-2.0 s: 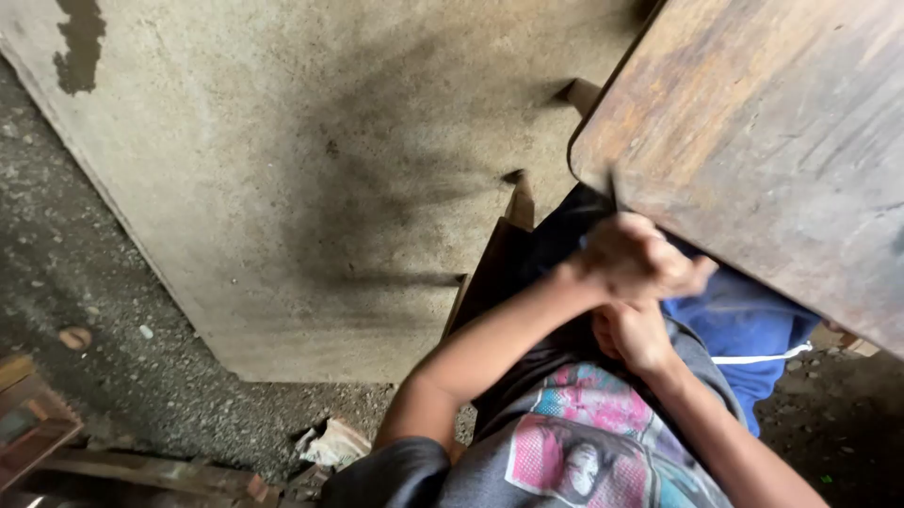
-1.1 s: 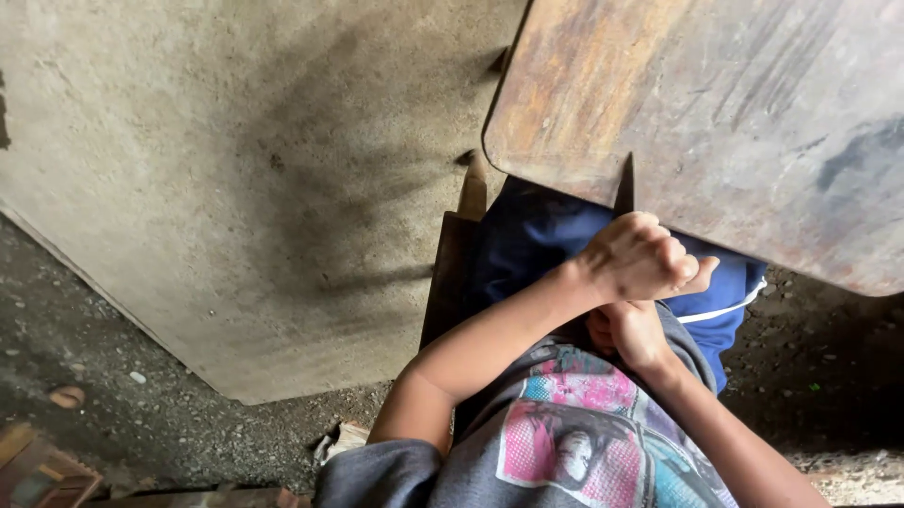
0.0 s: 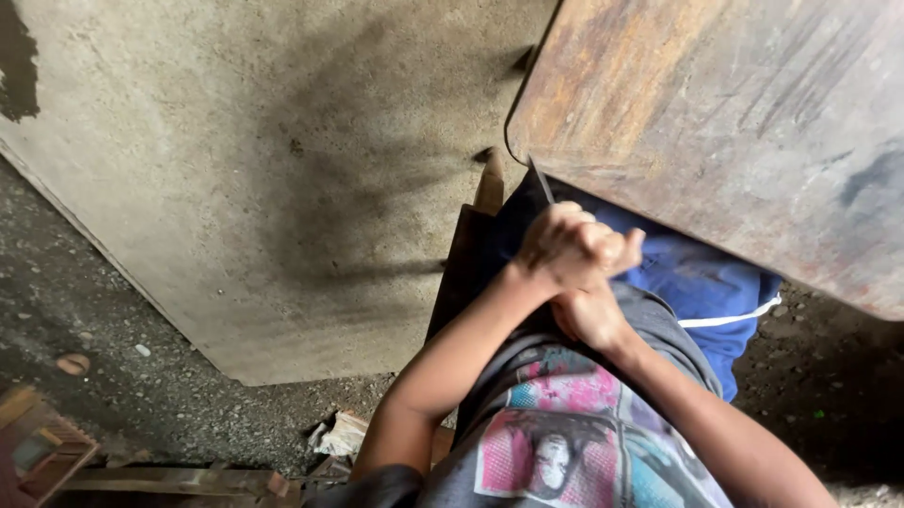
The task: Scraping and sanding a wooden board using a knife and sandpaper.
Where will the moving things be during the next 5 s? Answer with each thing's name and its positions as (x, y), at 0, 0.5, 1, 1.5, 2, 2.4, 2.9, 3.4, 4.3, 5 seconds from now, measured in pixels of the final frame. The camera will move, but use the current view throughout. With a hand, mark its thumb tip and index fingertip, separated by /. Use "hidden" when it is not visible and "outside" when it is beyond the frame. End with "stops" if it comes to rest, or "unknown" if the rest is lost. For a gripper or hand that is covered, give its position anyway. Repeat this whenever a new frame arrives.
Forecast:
knife with pale wooden handle: (549, 199) (576, 199) (618, 209) (615, 212) (578, 212) (596, 205) (549, 193) (495, 194) (613, 190) (637, 149)
left hand: (625, 259)/(604, 260) (654, 248)/(641, 257) (695, 261)/(673, 271) (692, 262)/(668, 276) (644, 273)/(626, 276) (659, 262)/(642, 272) (626, 238)/(604, 249) (571, 219)/(540, 236) (582, 184)/(579, 171) (597, 118)/(604, 116)
right hand: (546, 274)/(539, 287) (528, 291)/(548, 316) (563, 300)/(569, 317) (586, 315)/(578, 323) (563, 329)/(579, 328) (567, 306)/(579, 324) (543, 302)/(560, 323) (543, 333)/(556, 351) (658, 231)/(641, 197) (668, 190)/(659, 152)

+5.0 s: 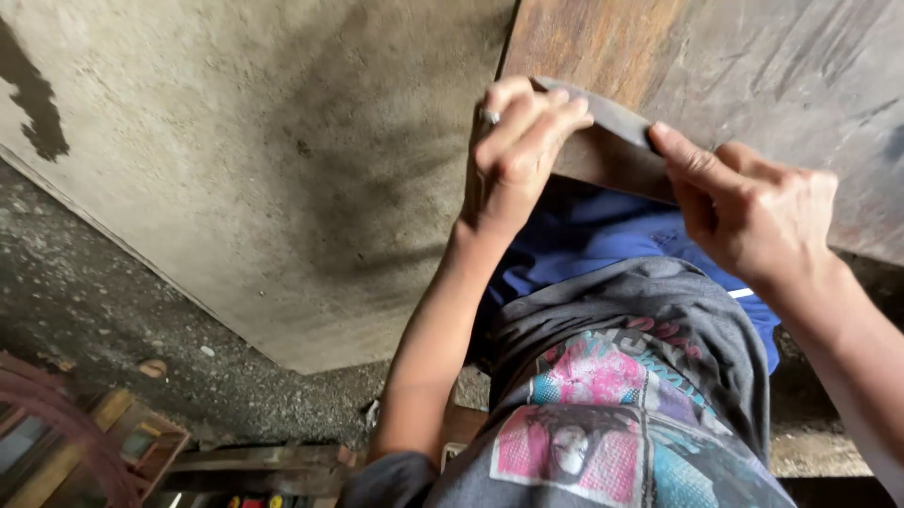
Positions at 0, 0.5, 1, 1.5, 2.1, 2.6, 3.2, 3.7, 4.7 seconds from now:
knife with pale wooden handle: (631, 128) (622, 195) (629, 207) (640, 166) (684, 87) outside (636, 141) (584, 238) (610, 145)
left hand: (579, 106)/(585, 104) (578, 167)/(580, 184) (593, 172)/(591, 188) (609, 147)/(602, 156) (632, 78)/(622, 75) unknown
right hand: (675, 164)/(661, 124) (669, 226)/(652, 181) (667, 235)/(654, 192) (675, 216)/(663, 169) (704, 163)/(706, 109) (739, 22)/outside (746, 41)/outside (634, 261)/(609, 227) (654, 133)/(629, 121)

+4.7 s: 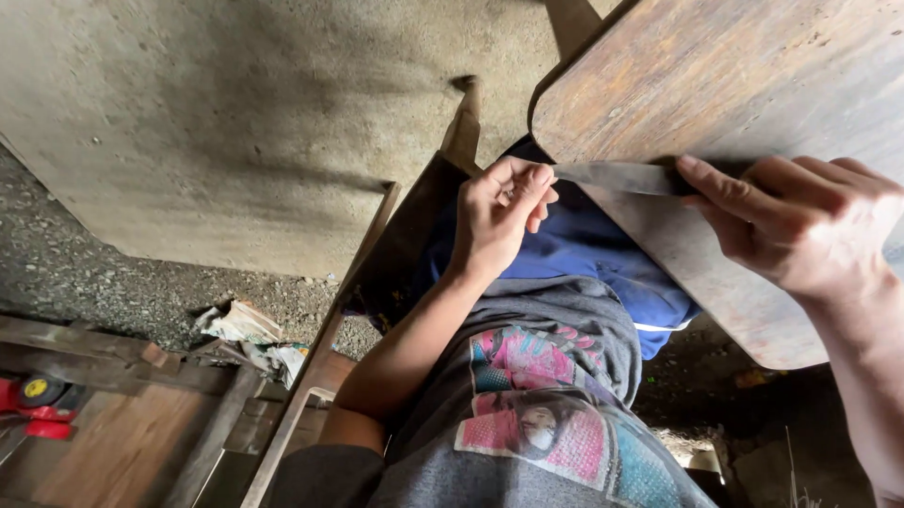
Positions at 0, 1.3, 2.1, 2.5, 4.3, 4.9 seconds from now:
knife with pale wooden handle: (653, 179) (668, 157) (632, 168) (616, 164) (806, 40) (672, 140)
left hand: (547, 177)/(553, 187) (557, 169)/(564, 189) (518, 144)/(524, 166) (509, 145)/(511, 166) (729, 59)/outside (719, 300)/(772, 226)
right hand: (691, 186)/(679, 164) (719, 173)/(715, 139) (680, 163)/(673, 136) (657, 174)/(647, 145) (800, 106)/(804, 84) (703, 229)/(720, 219)

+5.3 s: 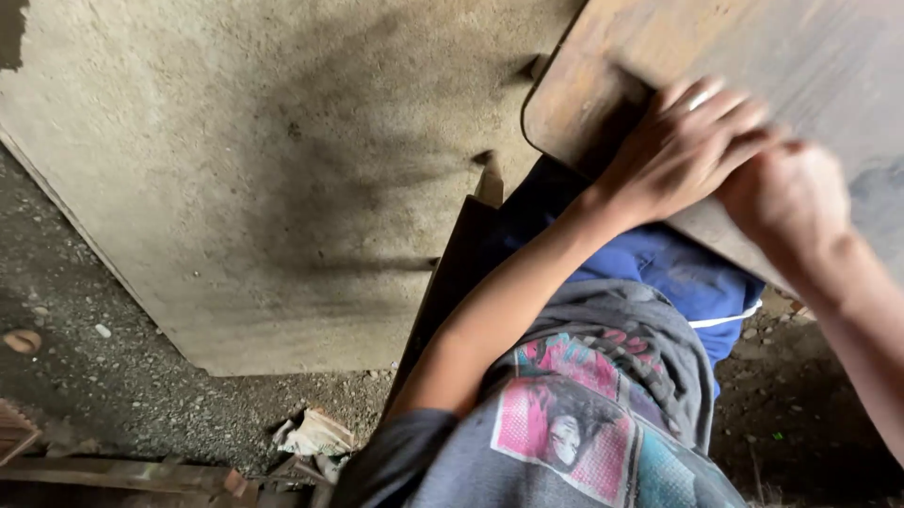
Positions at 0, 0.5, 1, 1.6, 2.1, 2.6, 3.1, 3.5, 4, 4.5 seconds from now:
knife with pale wooden handle: (643, 92) (604, 182) (608, 187) (599, 146) (652, 195) (571, 158) (562, 150) (578, 153) (571, 149) (548, 151)
left hand: (771, 156)/(762, 128) (711, 215)/(715, 187) (724, 227)/(725, 183) (690, 199)/(697, 169) (721, 283)/(717, 250) (643, 226)/(631, 209) (644, 220)/(632, 202) (653, 217)/(641, 204) (651, 214)/(646, 200) (623, 198)/(623, 195)
right hand: (731, 156)/(741, 169) (698, 222)/(706, 214) (685, 233)/(693, 211) (655, 238)/(657, 235) (606, 272)/(625, 309) (559, 237)/(576, 274) (557, 238)/(574, 277) (555, 241)/(571, 281) (553, 236)/(566, 279) (541, 237)/(554, 279)

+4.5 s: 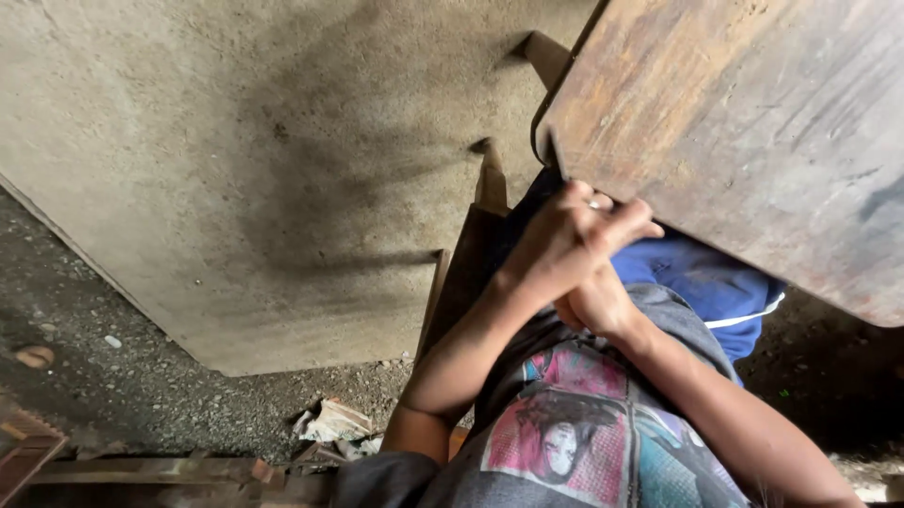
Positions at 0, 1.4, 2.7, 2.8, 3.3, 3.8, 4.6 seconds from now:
knife with pale wooden handle: (559, 171) (567, 150) (620, 200) (613, 198) (645, 223) (645, 212) (661, 215)
left hand: (647, 229)/(647, 225) (656, 223)/(650, 216) (731, 295)/(678, 277) (730, 291)/(679, 280) (748, 299)/(697, 295) (750, 274)/(704, 279) (747, 278)/(725, 276)
right hand: (555, 255)/(571, 298) (538, 240)/(548, 291) (580, 300)/(598, 308) (581, 306)/(597, 314) (583, 321)/(596, 327) (587, 316)/(595, 322) (582, 316)/(581, 317)

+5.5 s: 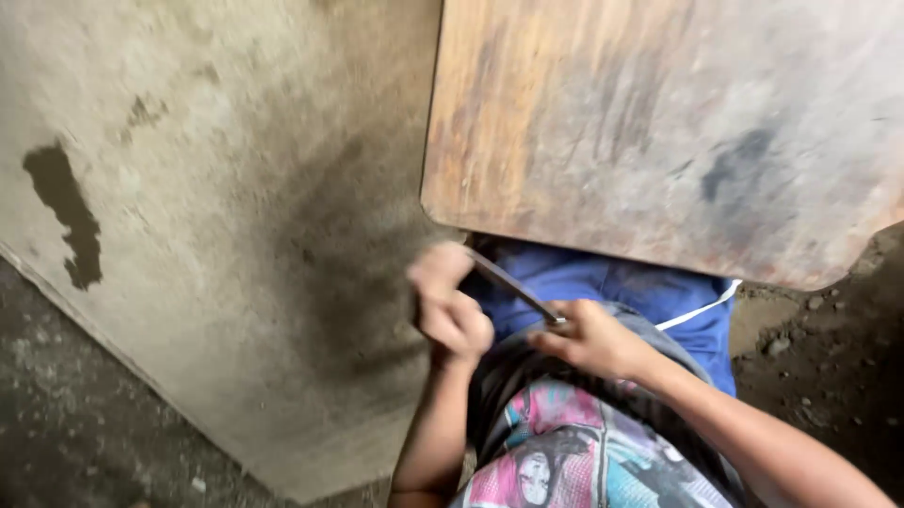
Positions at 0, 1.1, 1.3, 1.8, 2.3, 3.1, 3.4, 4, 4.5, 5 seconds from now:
knife with pale wooden handle: (531, 301) outside outside (902, 263) (866, 147) (499, 67) (489, 69) (484, 178) (482, 258) (608, 65)
left hand: (446, 267)/(457, 246) (706, 208)/(714, 145) (725, 52)/outside outside (307, 148)/(290, 127) (491, 58)/(491, 56) (481, 63)/(489, 69) (475, 173)/(475, 177) (458, 253)/(461, 251) unknown
right hand: (535, 341)/(546, 338) (834, 259)/(859, 291) (836, 251)/(860, 287) (829, 245)/(848, 283) (865, 198)/(836, 183) (501, 58)/(495, 45) (494, 57)/(484, 48) (504, 177)/(494, 168) (495, 254)/(494, 247) (499, 61)/(506, 71)

